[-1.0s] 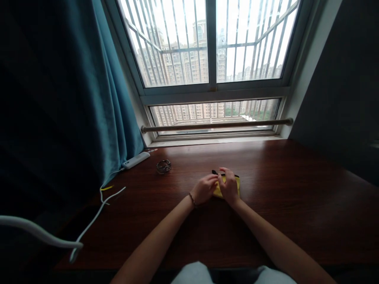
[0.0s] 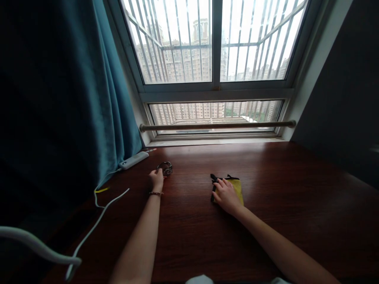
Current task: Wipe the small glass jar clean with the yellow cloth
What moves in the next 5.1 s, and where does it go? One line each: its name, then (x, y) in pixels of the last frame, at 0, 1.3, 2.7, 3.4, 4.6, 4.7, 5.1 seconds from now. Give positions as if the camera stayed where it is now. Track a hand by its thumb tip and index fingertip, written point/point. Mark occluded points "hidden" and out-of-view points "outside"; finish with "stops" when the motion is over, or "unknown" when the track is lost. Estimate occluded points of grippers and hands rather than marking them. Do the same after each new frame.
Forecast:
yellow cloth with black trim: (231, 189) (222, 175) (220, 174) (222, 185) (219, 177) (220, 176) (223, 188)
small glass jar: hidden (212, 176) (214, 185) (222, 181) (215, 184) (214, 184) (219, 183)
right hand: (213, 192)/(214, 184) (226, 177)/(217, 174) (218, 181)/(211, 175) (223, 178)/(222, 178) (221, 179)/(213, 180) (217, 181)/(211, 182) (224, 173)/(219, 173)

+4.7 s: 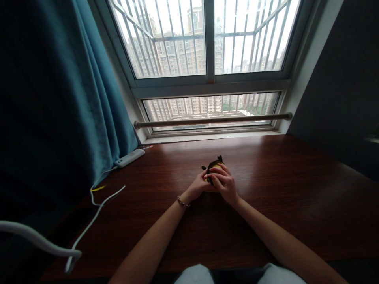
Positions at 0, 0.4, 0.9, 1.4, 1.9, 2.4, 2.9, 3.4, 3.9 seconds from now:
yellow cloth with black trim: (215, 170) (219, 182) (220, 183) (217, 183) (220, 179) (214, 171) (219, 183) (220, 181) (215, 175)
small glass jar: (210, 178) (214, 178) (213, 173) (204, 170) (212, 176) (212, 176) (211, 175) (211, 175) hidden
left hand: (217, 187)/(216, 171) (218, 192)/(215, 169) (211, 175)/(209, 164) (197, 164)/(208, 167) (217, 186)/(219, 173) (219, 187)/(218, 181) (207, 171)/(215, 172) (216, 177)/(216, 177) (220, 185)/(218, 185)
right hand: (213, 176)/(207, 176) (220, 167)/(215, 168) (222, 167)/(218, 167) (218, 172)/(214, 174) (223, 169)/(217, 167) (213, 178)/(205, 179) (220, 169)/(216, 167) (223, 171)/(218, 166) (217, 176)/(209, 178)

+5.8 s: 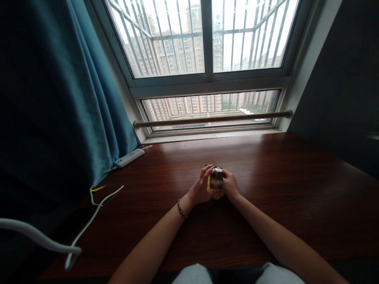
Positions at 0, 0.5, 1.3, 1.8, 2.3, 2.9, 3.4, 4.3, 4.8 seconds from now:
left hand: (219, 191)/(214, 168) (206, 173)/(214, 176) (213, 194)/(209, 172) (213, 191)/(211, 168) (210, 170)/(215, 179) (213, 182)/(211, 176) (214, 191)/(211, 168) (210, 177)/(211, 182) (219, 195)/(212, 170)
right hand: (217, 175)/(214, 175) (219, 175)/(218, 177) (212, 180)/(212, 182) (216, 179)/(212, 178) (219, 175)/(219, 174) (213, 181)/(211, 180) unknown

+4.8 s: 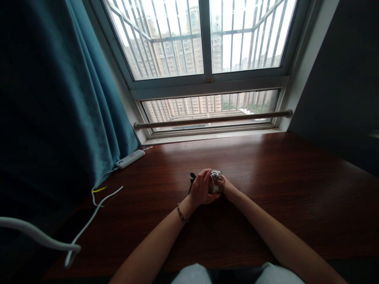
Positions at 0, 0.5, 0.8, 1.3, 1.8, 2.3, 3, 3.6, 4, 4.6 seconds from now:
yellow cloth with black trim: (212, 192) (213, 191) (217, 176) (212, 173) (211, 170) (212, 171) (213, 170) (214, 169) (212, 176) (210, 187)
small glass jar: (216, 181) (216, 175) (212, 177) (209, 177) (207, 175) stops
left hand: (219, 195)/(211, 170) (219, 188)/(213, 166) (220, 188)/(210, 167) (218, 185)/(209, 169) (214, 184)/(207, 169) (216, 186)/(208, 170) (216, 186)/(209, 170) (214, 184)/(208, 170) (215, 180)/(207, 168) (205, 169)/(207, 166)
right hand: (209, 178)/(209, 181) (221, 173)/(220, 172) (220, 175)/(219, 171) (220, 168)/(216, 171) (205, 179)/(208, 180) (211, 173)/(211, 185) (208, 175)/(209, 183) (206, 178)/(206, 181) (208, 176)/(215, 176) (211, 177)/(209, 172)

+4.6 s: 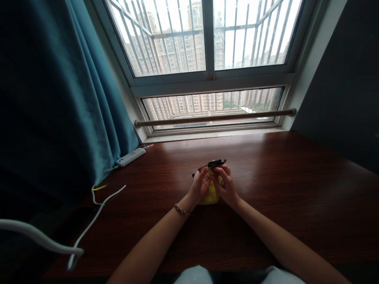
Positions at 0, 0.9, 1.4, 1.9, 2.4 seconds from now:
yellow cloth with black trim: (211, 187) (213, 182) (212, 183) (207, 179) (208, 176)
small glass jar: (208, 175) (209, 179) (203, 172) (198, 174) hidden
left hand: (207, 168)/(208, 166) (209, 170)/(216, 173) (195, 168)/(208, 168) (195, 168)/(207, 168) (204, 171)/(209, 167)
right hand: (213, 177)/(211, 172) (216, 172)/(212, 164) (213, 174)/(208, 168) (208, 181)/(201, 176) (208, 180)/(200, 171)

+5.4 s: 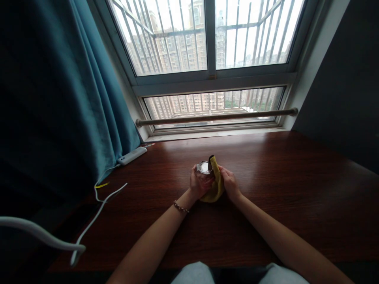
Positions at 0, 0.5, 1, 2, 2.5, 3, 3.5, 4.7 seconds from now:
small glass jar: (204, 172) (199, 169) (201, 168) (209, 174) (195, 170) (206, 172) (212, 177) (196, 167)
left hand: (197, 166)/(211, 170) (196, 163)/(208, 166) (211, 167)/(203, 167) (205, 166)/(215, 178) (188, 166)/(200, 165) (202, 164)/(211, 168) (207, 167)/(215, 176) (186, 164)/(201, 164)
right hand: (219, 167)/(212, 165) (215, 171)/(208, 168) (217, 169)/(210, 165) (217, 169)/(213, 163) (210, 177)/(204, 172) (215, 172)/(210, 165) (218, 168)/(215, 165) (220, 181)/(214, 178)

